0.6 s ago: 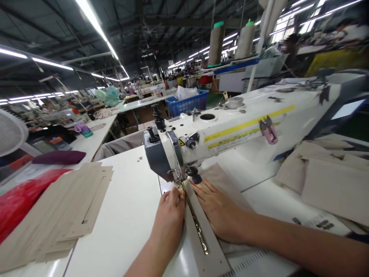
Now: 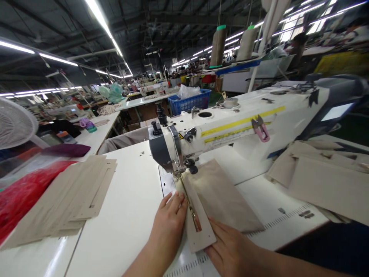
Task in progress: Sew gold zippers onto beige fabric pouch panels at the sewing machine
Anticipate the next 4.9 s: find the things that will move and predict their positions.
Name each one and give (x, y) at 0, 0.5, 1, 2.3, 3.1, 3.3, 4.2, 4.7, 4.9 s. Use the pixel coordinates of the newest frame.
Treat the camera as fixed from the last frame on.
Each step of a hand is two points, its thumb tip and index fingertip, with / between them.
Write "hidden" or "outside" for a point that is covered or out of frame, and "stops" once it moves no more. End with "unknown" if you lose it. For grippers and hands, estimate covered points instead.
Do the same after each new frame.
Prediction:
beige pouch panel with gold zipper: (199, 202) (197, 192) (195, 181) (183, 182) (191, 179) (190, 179) (193, 179) (189, 171) (189, 171)
left hand: (182, 209)/(188, 201) (181, 198)/(185, 192) (175, 191)/(183, 183) (187, 209)/(192, 200) (192, 209)/(191, 211) (191, 212)/(192, 211) (178, 197)/(185, 194) (176, 190)/(182, 185) (176, 188)/(182, 186)
right hand: (212, 246)/(192, 240) (201, 226)/(188, 222) (191, 201)/(185, 203) (186, 181)/(184, 186) unknown

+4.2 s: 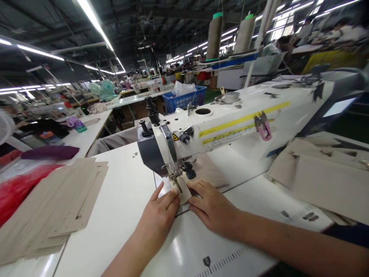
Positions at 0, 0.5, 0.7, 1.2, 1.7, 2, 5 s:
beige pouch panel with gold zipper: (190, 183) (185, 174) (186, 174) (185, 174) (185, 174) (201, 180) (209, 183)
left hand: (174, 205)/(182, 201) (172, 196)/(178, 190) (172, 194)/(178, 190) (174, 189)/(177, 189) (170, 186)/(174, 187) (195, 218)/(197, 200) (223, 228)/(238, 213)
right hand: (190, 204)/(188, 206) (186, 191)/(180, 190) (183, 186)/(177, 188) (182, 184)/(179, 189) (181, 184)/(178, 186) (207, 199)/(203, 202) unknown

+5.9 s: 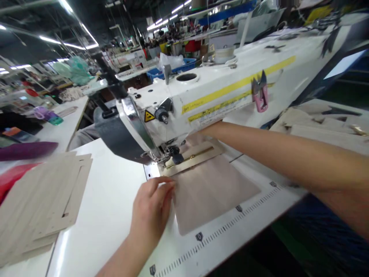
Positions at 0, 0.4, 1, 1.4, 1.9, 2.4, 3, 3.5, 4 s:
beige pouch panel with gold zipper: (197, 165) (195, 162) (197, 160) (197, 157) (194, 157) (193, 158) (190, 160) (186, 206) (182, 214)
left hand: (172, 190)/(178, 185) (157, 174)/(163, 175) (164, 180)/(168, 176) (165, 177)/(169, 175) (164, 174)/(167, 174) (164, 173)/(164, 175) (160, 173)/(163, 174) (163, 189)/(172, 182) (172, 197)/(178, 190)

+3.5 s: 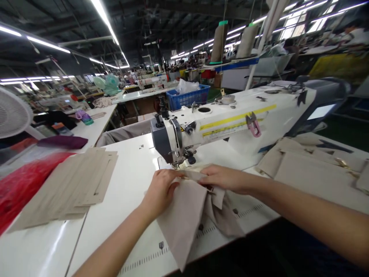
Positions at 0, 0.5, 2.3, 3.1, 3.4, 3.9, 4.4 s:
left hand: (177, 182)/(184, 178) (184, 188)/(188, 184) (180, 206)/(187, 205) (180, 197)/(186, 184) (181, 196)/(184, 182) (178, 197)/(185, 179) (182, 196)/(187, 180)
right hand: (198, 184)/(202, 191) (198, 185)/(201, 195) (196, 168)/(195, 160) (204, 153)/(205, 154) (192, 174)/(191, 170) (189, 188)/(183, 176) (189, 189)/(182, 173)

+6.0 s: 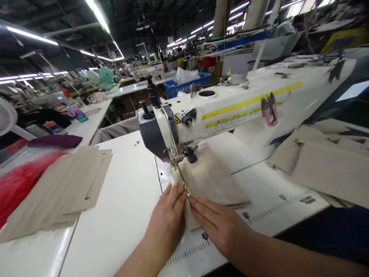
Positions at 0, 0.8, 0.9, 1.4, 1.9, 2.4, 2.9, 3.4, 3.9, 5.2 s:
beige pouch panel with gold zipper: (195, 186) (189, 172) (188, 172) (190, 176) (189, 175) (191, 176) (194, 169) (193, 168) (187, 164) (187, 160)
left hand: (178, 203)/(189, 193) (177, 182)/(183, 176) (175, 182)/(184, 177) (173, 185)/(182, 181) (175, 185)/(182, 182) (175, 184)/(182, 179) (174, 186)/(184, 178) (173, 183)/(183, 175) (178, 181)/(175, 178) (176, 177)/(179, 176)
right hand: (202, 217)/(189, 209) (184, 192)/(180, 188) (184, 179)/(182, 177) (180, 172)/(181, 171) (183, 166)/(189, 166) unknown

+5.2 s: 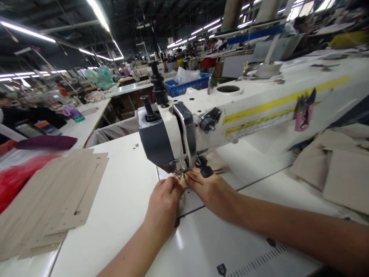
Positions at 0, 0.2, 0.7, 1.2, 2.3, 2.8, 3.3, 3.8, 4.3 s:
beige pouch panel with gold zipper: (195, 169) (194, 170) (194, 171) (191, 172) (219, 200) (213, 182) (210, 184) (219, 180) (219, 183)
left hand: (182, 190)/(185, 188) (181, 187)/(184, 186) (180, 184)/(182, 187) (175, 183)/(179, 185) (183, 215)/(187, 232) (241, 253)/(243, 216) (178, 196)/(182, 189) (176, 187)/(179, 183) (179, 194)/(184, 187)
right hand: (193, 182)/(185, 182) (191, 180)/(186, 183) (191, 180)/(186, 185) (196, 179)/(192, 176) unknown

